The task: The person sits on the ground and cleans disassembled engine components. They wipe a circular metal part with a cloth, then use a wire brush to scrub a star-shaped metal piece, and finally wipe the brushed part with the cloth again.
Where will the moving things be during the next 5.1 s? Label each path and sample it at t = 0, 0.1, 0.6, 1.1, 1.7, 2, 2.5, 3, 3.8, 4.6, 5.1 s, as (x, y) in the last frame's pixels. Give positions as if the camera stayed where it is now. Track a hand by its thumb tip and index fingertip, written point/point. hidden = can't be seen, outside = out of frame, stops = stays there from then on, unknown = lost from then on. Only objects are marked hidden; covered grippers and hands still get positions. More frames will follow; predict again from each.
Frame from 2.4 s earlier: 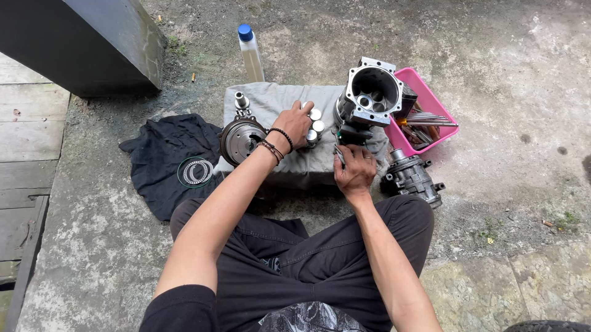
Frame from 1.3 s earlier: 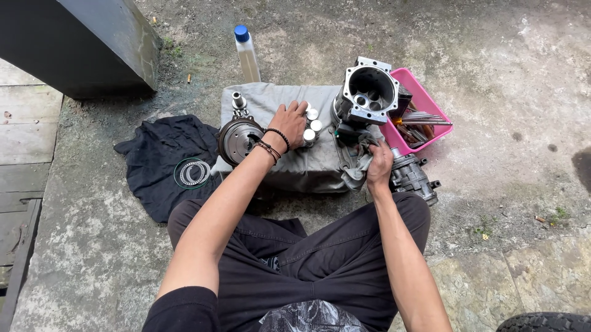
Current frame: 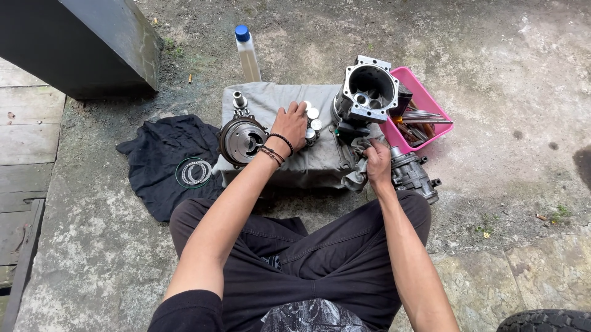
star-shaped metal plate with pistons: (308, 127) (308, 127) (309, 126) (308, 126) (309, 125) (307, 125) (298, 126) (297, 130) (298, 131) (301, 126) (314, 121)
grey cloth: (323, 149) (323, 149) (325, 149) (326, 149) (326, 149) (324, 147) (312, 136) (257, 128) stops
left hand: (300, 124)/(301, 119) (300, 124)/(301, 120) (300, 123)/(300, 120) (296, 127)/(300, 119) (298, 124)/(302, 119) (299, 123)/(299, 116) (296, 154)/(287, 165) (298, 150)/(291, 142) (296, 150)/(289, 144) (296, 139)/(297, 136) (314, 150)/(291, 122)
right hand: (362, 150)/(360, 153) (362, 150)/(361, 153) (361, 151)/(359, 153) (360, 150)/(358, 151) (359, 149)/(357, 150) (359, 150)/(357, 151) (338, 159)/(341, 139) (302, 147)/(304, 135) (307, 144)/(313, 137) (314, 135)/(314, 129) (323, 116)/(325, 112)

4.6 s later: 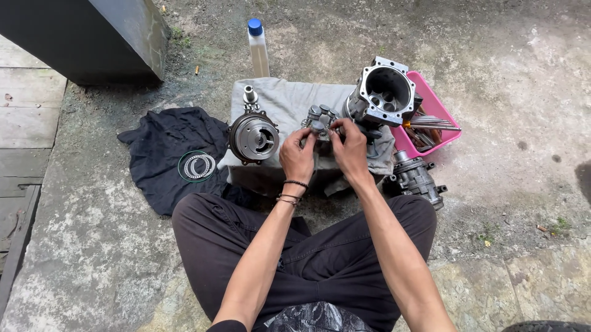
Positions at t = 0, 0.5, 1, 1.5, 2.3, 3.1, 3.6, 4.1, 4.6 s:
star-shaped metal plate with pistons: (319, 123) (333, 119) (333, 144) (339, 147) (336, 148) (343, 153) (344, 155) stops
flat metal ring washer: hidden hidden (332, 147) (338, 149) (335, 151) (341, 164) (342, 169) stops
left hand: (313, 136)/(314, 133) (331, 148)/(309, 119) (349, 167)/(323, 126) (348, 171)/(326, 132) (349, 171)/(323, 134) (355, 160)/(327, 147) (354, 163)/(326, 153) (357, 165)/(330, 159) (352, 163)/(331, 156)
right hand: (330, 133)/(331, 126) (342, 115)/(343, 110) (369, 126)/(367, 121) (367, 133)/(360, 127) (352, 149)/(356, 134) (359, 157)/(366, 150) (354, 164)/(360, 162) stops

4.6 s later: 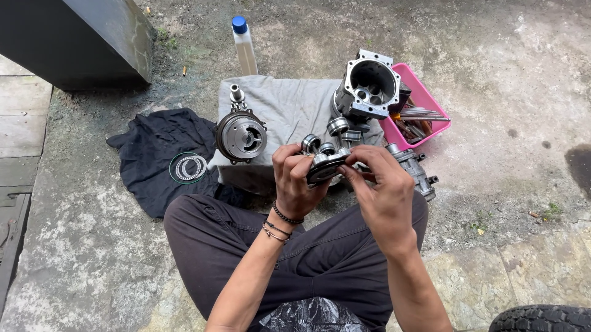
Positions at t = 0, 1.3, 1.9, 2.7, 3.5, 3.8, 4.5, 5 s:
star-shaped metal plate with pistons: (328, 157) (309, 143) (304, 139) stops
flat metal ring washer: (328, 170) (382, 173) (384, 183) (388, 178) (365, 183) (347, 192) (304, 181) (307, 181)
left hand: (336, 162)/(315, 156) (324, 162)/(296, 133) (319, 156)/(292, 133) (318, 155)/(285, 124) (305, 174)/(296, 155) (304, 182)/(323, 169) (275, 169)/(316, 155) (285, 170)/(334, 171)
right hand: (341, 162)/(346, 160) (384, 188)/(389, 198) (387, 200)/(390, 214) (391, 195)/(399, 199) (375, 198)/(380, 202) (356, 205)/(362, 208) (345, 196)/(348, 192) (296, 218)/(293, 180)

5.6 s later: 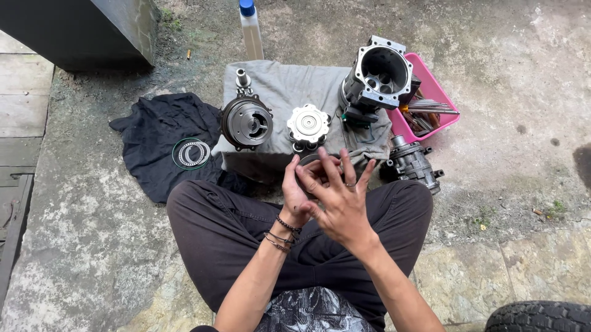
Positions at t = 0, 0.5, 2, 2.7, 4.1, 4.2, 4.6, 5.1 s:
flat metal ring washer: (310, 166) (308, 171) (288, 170) (294, 162) (301, 161) stops
left hand: (293, 154)/(336, 159) (288, 154)/(335, 160) (262, 155)/(297, 152) (284, 151)/(291, 133) (296, 152)/(301, 138) (294, 151)/(301, 139) (291, 151)/(302, 140) (290, 148)/(302, 140)
right hand: (297, 207)/(296, 169) (293, 204)/(294, 165) (302, 198)/(298, 168) (290, 149)/(290, 130) (299, 160)/(301, 141) (293, 151)/(294, 132) (295, 157)/(301, 139) (290, 152)/(298, 136)

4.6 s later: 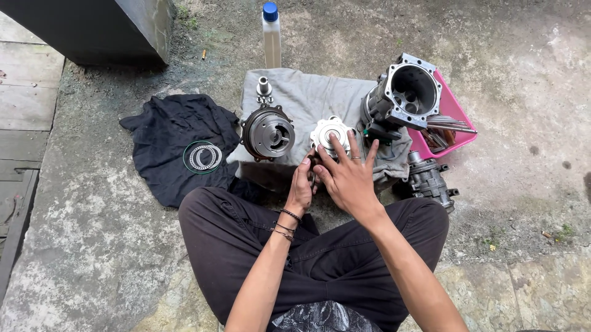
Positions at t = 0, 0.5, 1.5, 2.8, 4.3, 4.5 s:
grey cloth: (312, 110) (312, 110) (352, 157) (366, 166) (357, 142) (365, 141)
right hand: (313, 169)/(318, 150) (308, 164)/(315, 146) (385, 183)/(384, 184) (450, 184)/(433, 193) (334, 161)/(324, 157) (319, 148)/(319, 139)

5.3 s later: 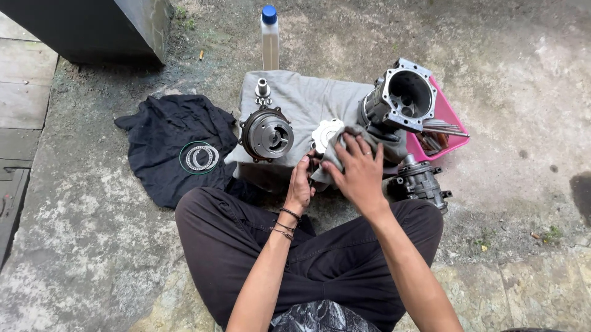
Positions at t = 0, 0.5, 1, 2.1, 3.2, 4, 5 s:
grey cloth: (345, 136) (334, 130) (333, 123) (341, 119) (351, 133) (353, 127) (353, 134)
right hand: (322, 163)/(334, 145) (318, 149)/(330, 131) (314, 149)/(322, 132) (314, 145)/(338, 121) (321, 161)/(321, 145) (331, 144)/(349, 127) (334, 159)/(332, 143)

